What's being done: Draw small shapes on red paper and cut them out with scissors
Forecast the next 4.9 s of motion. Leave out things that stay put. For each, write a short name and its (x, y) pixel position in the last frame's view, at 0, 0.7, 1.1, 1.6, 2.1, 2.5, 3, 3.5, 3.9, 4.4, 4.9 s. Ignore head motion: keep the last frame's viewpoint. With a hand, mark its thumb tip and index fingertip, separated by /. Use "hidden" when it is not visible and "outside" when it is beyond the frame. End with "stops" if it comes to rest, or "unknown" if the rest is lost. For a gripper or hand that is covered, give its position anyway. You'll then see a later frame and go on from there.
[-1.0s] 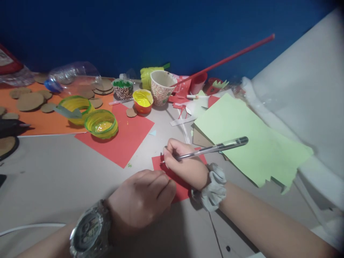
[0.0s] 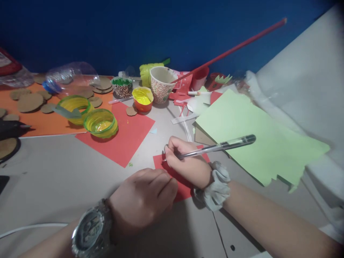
black and clear pen: (210, 149) (209, 149) (210, 144) (212, 149) (212, 149) (212, 148) (214, 150) (217, 151) (213, 149) (213, 147) (216, 149)
small red paper with drawn ovals: (182, 179) (182, 179) (180, 178) (175, 177) stops
left hand: (171, 189)/(171, 194) (171, 189)/(171, 194) (171, 189)/(173, 196) (171, 198)/(180, 192) (173, 198)/(179, 192) (173, 200)/(179, 192) (174, 199)/(180, 192) (174, 198)/(180, 192) (172, 198)/(178, 193) (173, 197)/(178, 191) (175, 196)/(179, 191)
right hand: (167, 151)/(174, 157) (167, 149)/(175, 156) (170, 143)/(175, 153) (167, 152)/(176, 157) (168, 152)/(176, 157) (168, 152)/(177, 157) (169, 153)/(176, 157) stops

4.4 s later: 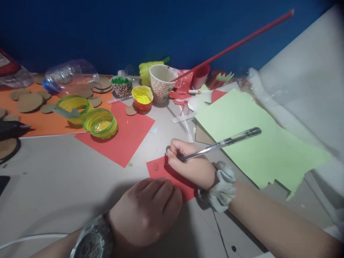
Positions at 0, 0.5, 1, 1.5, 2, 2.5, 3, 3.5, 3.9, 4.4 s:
black and clear pen: (214, 147) (217, 149) (215, 149) (220, 150) (217, 150) (218, 150) (217, 149) (224, 143) (232, 144) (208, 158)
right hand: (170, 155)/(178, 159) (170, 155)/(178, 158) (170, 155)/(178, 160) (170, 155)/(179, 160) (168, 155)/(176, 160) (168, 156)/(177, 160) (168, 156)/(177, 161) (173, 145)/(183, 153) (184, 130)/(183, 145) (163, 151)/(169, 159)

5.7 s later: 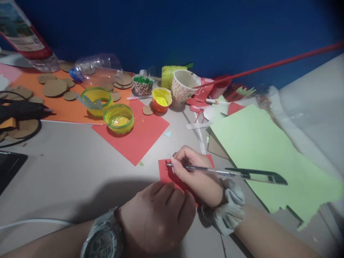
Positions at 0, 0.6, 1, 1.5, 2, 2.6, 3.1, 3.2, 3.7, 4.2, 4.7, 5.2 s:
black and clear pen: (225, 172) (225, 172) (223, 171) (223, 167) (222, 167) (229, 164) (228, 165) (225, 167) (225, 167) (237, 163) (221, 149) (224, 144)
left hand: (186, 205)/(190, 197) (187, 205)/(190, 197) (183, 204)/(189, 198) (183, 203)/(188, 197) (185, 204)/(188, 198) (184, 204)/(188, 198) (184, 204)/(190, 198) (185, 204)/(190, 198) (185, 203)/(188, 200) (185, 205)/(190, 198) (182, 207)/(188, 203) (177, 197)/(185, 197)
right hand: (172, 159)/(179, 167) (172, 158)/(179, 167) (172, 158)/(180, 167) (172, 159)/(180, 168) (172, 158)/(180, 167) (175, 159)/(183, 167) (175, 160)/(183, 167) (175, 160)/(182, 167) (175, 162)/(183, 167) (182, 153)/(190, 163) (176, 144)/(185, 150) (184, 146)/(192, 157)

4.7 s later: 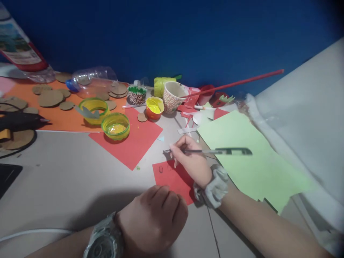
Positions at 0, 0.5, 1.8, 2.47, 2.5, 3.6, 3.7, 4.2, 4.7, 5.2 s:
black and clear pen: (207, 151) (211, 146) (212, 143) (211, 143) (211, 143) (210, 142) (213, 144) (211, 146) (212, 143) (213, 142)
left hand: (177, 206)/(182, 202) (172, 196)/(180, 197) (180, 202)/(181, 199) stops
right hand: (170, 148)/(178, 154) (177, 150)/(184, 159) (176, 154)/(185, 160) (175, 155)/(184, 160) (175, 155)/(184, 160) (173, 157)/(183, 162) (174, 154)/(184, 160) stops

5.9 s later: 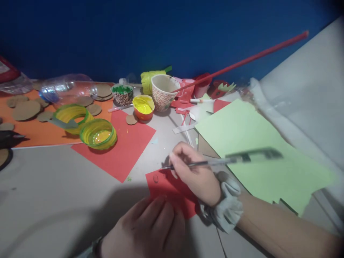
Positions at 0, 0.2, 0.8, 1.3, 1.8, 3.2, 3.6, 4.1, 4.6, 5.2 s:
black and clear pen: (219, 161) (206, 168) (209, 148) (210, 154) (214, 152) (217, 147) (218, 166) (209, 156) (206, 150) (225, 159)
left hand: (170, 214)/(179, 212) (172, 219)/(180, 212) (187, 247)/(209, 230) (214, 232)/(219, 221) (208, 227)/(213, 215) (210, 233)/(214, 227) (211, 229)/(212, 222) (209, 221)/(215, 222) (212, 226)/(220, 219) (204, 223)/(205, 221)
right hand: (169, 153)/(173, 164) (160, 159)/(168, 165) (179, 136)/(177, 153) (167, 154)/(177, 163) (165, 162)/(178, 173) (182, 144)/(189, 160) (162, 162)/(170, 170) (160, 158)/(171, 168) (170, 148)/(181, 160) (169, 154)/(181, 165)

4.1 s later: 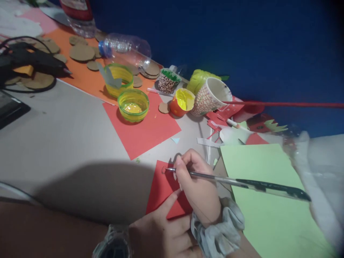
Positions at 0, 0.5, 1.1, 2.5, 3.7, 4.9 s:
black and clear pen: (235, 183) (237, 175) (253, 196) (246, 177) (236, 193) (237, 192)
left hand: (195, 243)/(198, 248) (194, 249)/(203, 247) (186, 241)/(186, 239) (197, 241)/(198, 239) (192, 237)/(197, 234) (190, 235)/(192, 236)
right hand: (177, 157)/(183, 172) (193, 153)/(198, 170) (189, 159)/(195, 175) (191, 156)/(194, 172) (174, 161)/(182, 176) (174, 163)/(181, 178)

